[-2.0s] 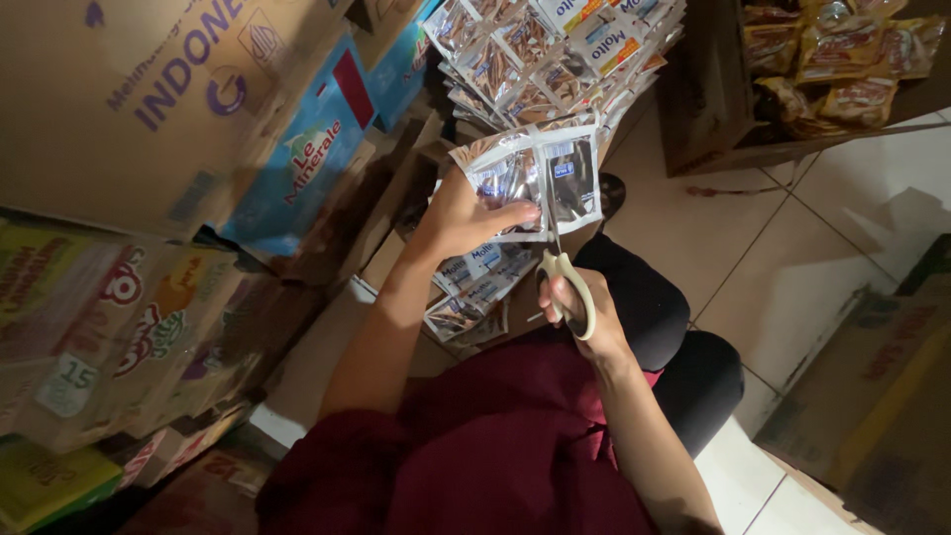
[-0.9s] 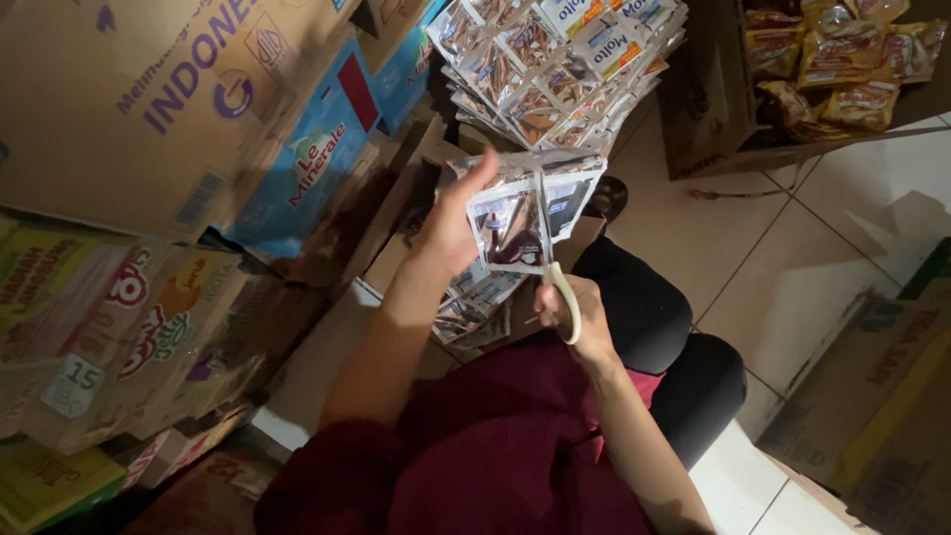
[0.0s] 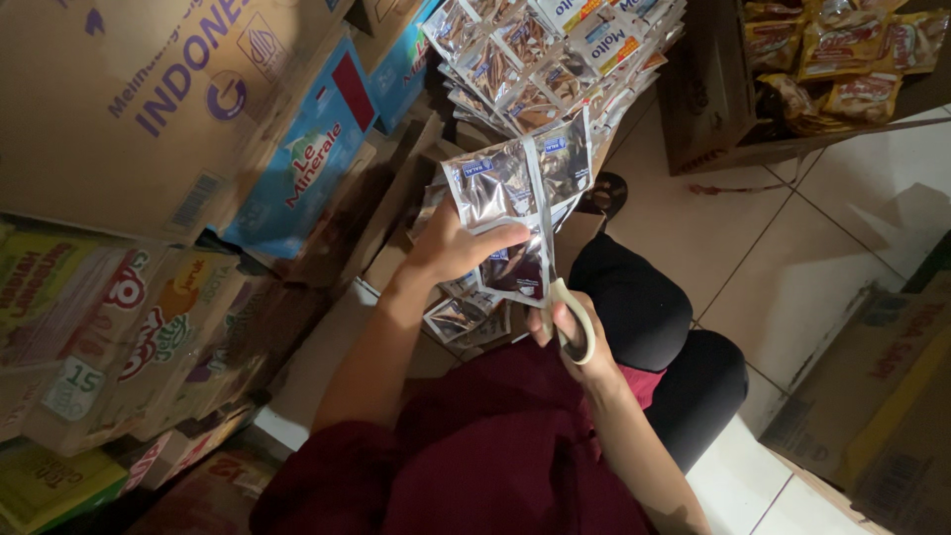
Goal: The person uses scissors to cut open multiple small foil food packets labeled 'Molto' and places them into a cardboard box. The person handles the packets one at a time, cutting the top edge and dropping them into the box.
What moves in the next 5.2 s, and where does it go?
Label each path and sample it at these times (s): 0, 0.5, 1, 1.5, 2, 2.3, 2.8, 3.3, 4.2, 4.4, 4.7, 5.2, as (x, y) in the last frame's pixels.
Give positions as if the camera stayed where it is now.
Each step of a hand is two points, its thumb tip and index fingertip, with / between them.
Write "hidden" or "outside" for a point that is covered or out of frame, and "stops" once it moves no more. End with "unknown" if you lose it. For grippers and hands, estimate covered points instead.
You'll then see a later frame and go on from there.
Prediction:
cream-handled scissors: (556, 285) (561, 277) (559, 272) (575, 281) (633, 190) (637, 205) (621, 210) (624, 214) (576, 298) (568, 292) (572, 283) (552, 281)
strip of silver Molto sachets: (520, 198) (526, 215) (519, 220) (473, 225) (499, 244) (511, 253) (525, 249) (529, 253) (490, 141) (504, 108) (516, 113) (528, 143)
left hand: (526, 237)/(524, 195) (531, 254)/(529, 217) (531, 258)/(526, 213) (494, 244)/(493, 190) (492, 281)/(492, 229) (494, 247)/(516, 220) (521, 267)/(524, 231) (524, 277)/(534, 237) (503, 205)/(503, 127) (511, 200)/(518, 92) (524, 204)/(538, 115) (520, 239)/(538, 165)
right hand: (565, 313)/(535, 325) (570, 302)/(541, 316) (560, 296)/(545, 315) (578, 313)/(556, 311) (555, 209)/(576, 192) (557, 230)/(580, 209) (557, 262)/(556, 229) (563, 271)/(570, 228) (565, 340)/(552, 308) (557, 332)/(546, 309) (568, 322)/(556, 310) (543, 318)/(529, 306)

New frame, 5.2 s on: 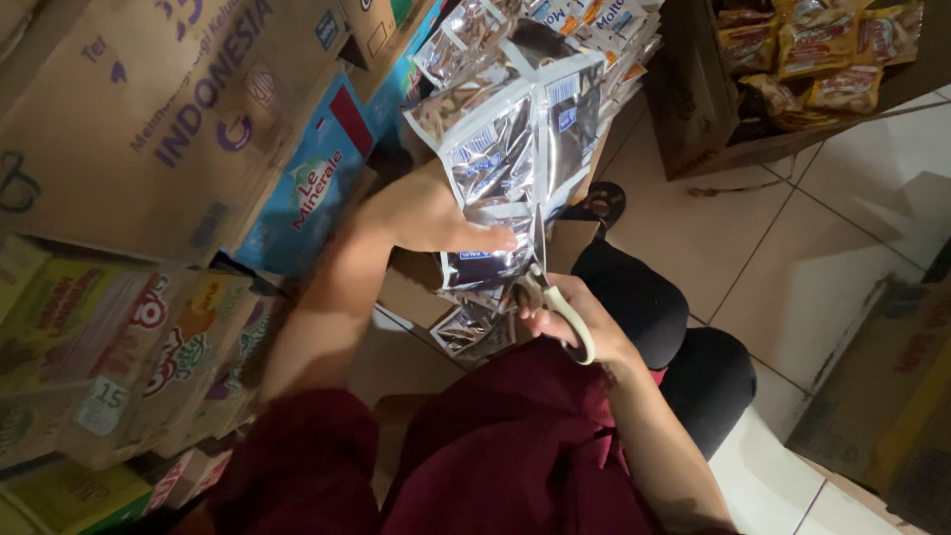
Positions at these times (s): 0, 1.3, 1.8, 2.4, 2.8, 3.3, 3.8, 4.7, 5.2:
cream-handled scissors: (544, 285) (554, 284) (553, 282) (629, 207) (622, 181) (638, 195) (575, 262) (533, 261) (533, 264)
strip of silver Molto sachets: (508, 156) (525, 186) (528, 195) (500, 210) (523, 261) (514, 220) (494, 180) (501, 165) (502, 161)
left hand: (507, 245)/(520, 176) (516, 282)/(532, 250) (511, 295)/(530, 253) (487, 289)/(512, 229) (494, 323)/(510, 290) (501, 269)/(507, 218) (478, 207)/(460, 147) (486, 222)/(482, 165) (490, 227)/(492, 189)
right hand: (536, 321)/(525, 312) (538, 309)/(545, 327) (532, 313)/(546, 328) (559, 230)/(583, 204) (563, 217)/(581, 196) (562, 237)/(593, 207) (553, 279)/(570, 239) (535, 293)/(520, 295) (535, 290)/(523, 303)

